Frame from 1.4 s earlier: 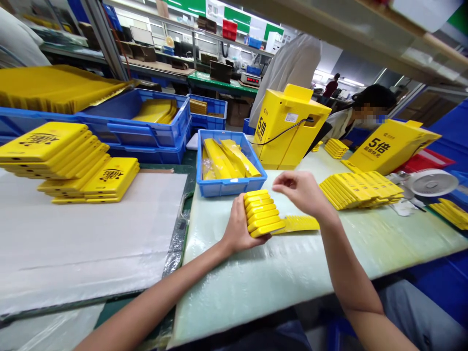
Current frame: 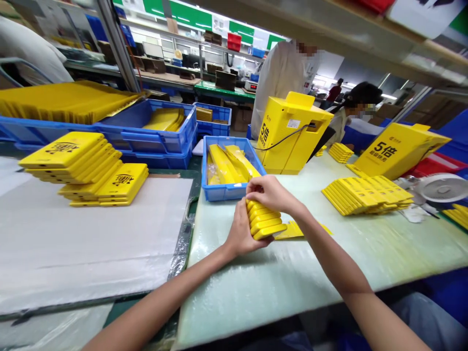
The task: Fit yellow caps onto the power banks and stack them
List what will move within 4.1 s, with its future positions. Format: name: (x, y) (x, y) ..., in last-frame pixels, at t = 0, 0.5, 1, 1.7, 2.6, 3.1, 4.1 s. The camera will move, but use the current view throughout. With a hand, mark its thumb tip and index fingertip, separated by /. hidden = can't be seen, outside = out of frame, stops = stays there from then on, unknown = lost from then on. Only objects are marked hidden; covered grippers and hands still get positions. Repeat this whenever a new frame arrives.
stack of yellow power banks: (264, 216) (266, 215) (261, 217) (257, 214) (336, 193) (336, 195) (342, 196)
left hand: (273, 238)/(253, 199) (273, 239)/(250, 197) (267, 237)/(247, 197) (264, 227)/(243, 195) unknown
right hand: (257, 193)/(258, 195) (269, 178)/(268, 180) (244, 160)/(241, 156) (246, 150)/(241, 146) (328, 169)/(321, 176) (344, 183)/(344, 188) (328, 219)/(327, 221)

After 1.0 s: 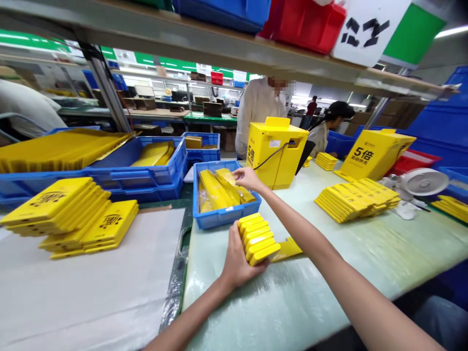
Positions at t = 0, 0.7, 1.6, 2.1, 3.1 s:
stack of yellow power banks: (257, 239) (253, 237) (325, 204) (329, 204) (335, 205)
left hand: (267, 260)/(241, 220) (261, 249)/(237, 218) unknown
right hand: (235, 182)/(231, 178) (235, 173)/(230, 170) (314, 182)/(309, 188) (334, 192)/(335, 196) (327, 230)/(326, 233)

